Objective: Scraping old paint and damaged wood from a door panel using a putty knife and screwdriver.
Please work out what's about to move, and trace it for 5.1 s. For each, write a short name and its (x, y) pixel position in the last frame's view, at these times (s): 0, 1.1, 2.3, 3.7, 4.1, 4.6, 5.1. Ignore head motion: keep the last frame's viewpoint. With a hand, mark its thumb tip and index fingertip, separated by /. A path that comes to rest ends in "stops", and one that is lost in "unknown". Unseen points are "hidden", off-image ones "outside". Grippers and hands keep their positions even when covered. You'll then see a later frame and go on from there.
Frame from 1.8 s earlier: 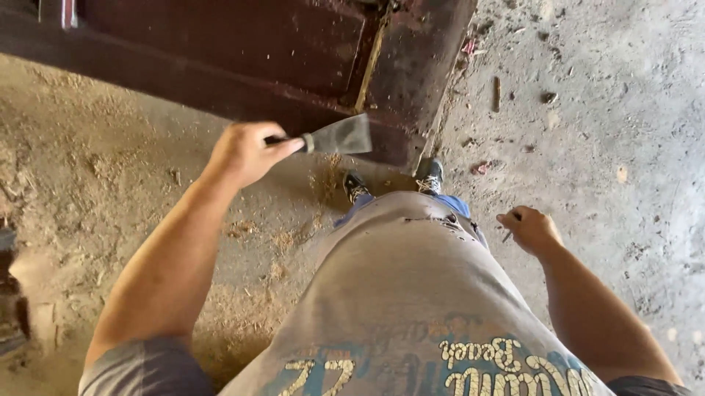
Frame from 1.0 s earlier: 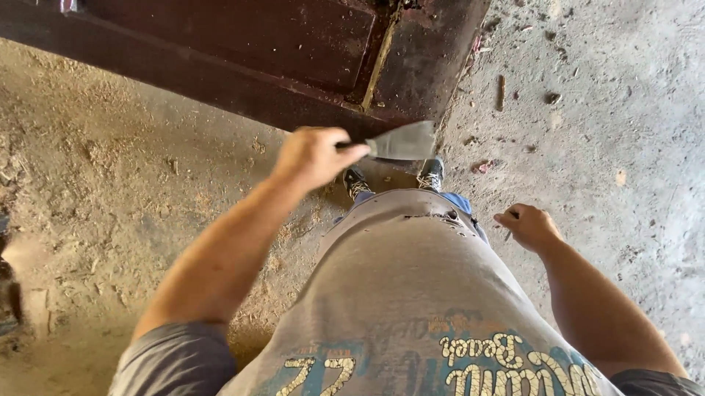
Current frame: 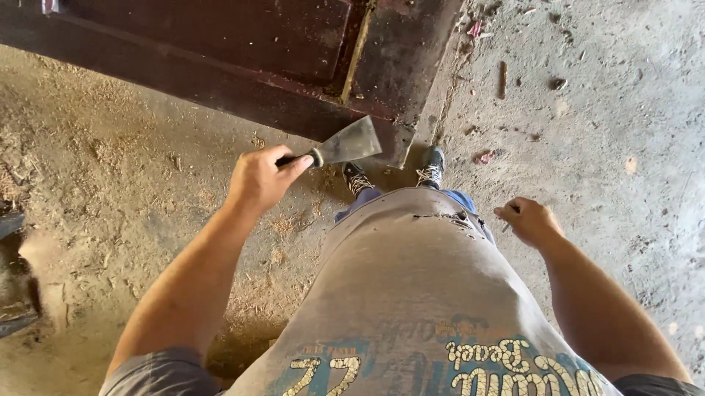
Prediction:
putty knife with black handle: (334, 150) (345, 170) (376, 164) (374, 71) (409, 34) (422, 28) (383, 98)
small thin screwdriver: (508, 223) (507, 216) (506, 208) (568, 129) (573, 128) (582, 124) (580, 133)
left hand: (311, 161)/(296, 172) (320, 184)/(306, 194) (350, 168)/(334, 170) (355, 88)/(340, 102) (389, 55)/(374, 81) (412, 46)/(388, 72) (372, 114)/(360, 132)
right hand: (497, 215)/(502, 216) (494, 209)/(499, 209) (493, 200)/(499, 200) (551, 123)/(558, 128) (556, 121)/(562, 127) (564, 120)/(570, 126) (563, 127)/(568, 134)

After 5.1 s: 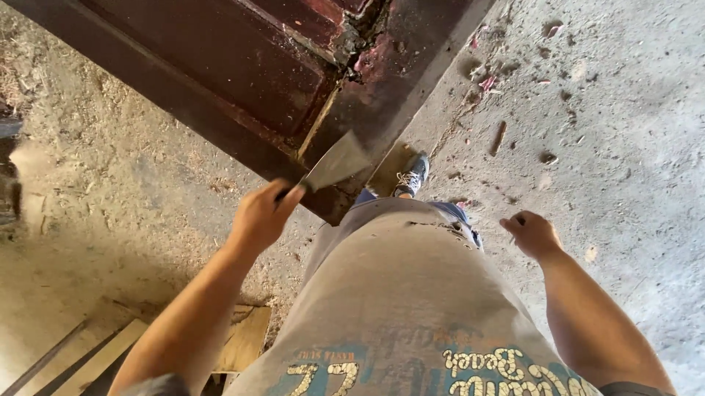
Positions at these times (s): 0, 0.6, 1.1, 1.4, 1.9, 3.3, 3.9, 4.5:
putty knife with black handle: (322, 174) (331, 161) (412, 73) (448, 48) outside (339, 128) (338, 125) (352, 109)
small thin screwdriver: (515, 233) (498, 212) (565, 146) (613, 109) (620, 141) (562, 110) (537, 157) (550, 115)
left hand: (303, 190)/(296, 196) (309, 179)/(303, 177) (384, 102)/(367, 111) (428, 68)/(408, 80) outside (329, 170)/(323, 145) (327, 165)/(326, 141) (342, 154)/(336, 128)
right hand: (502, 224)/(507, 229) (484, 206)/(494, 212) (550, 150)/(559, 155) (597, 113)/(602, 118) (601, 142)/(604, 147) (542, 120)/(554, 121) (515, 164)/(532, 162) (527, 125)/(546, 121)

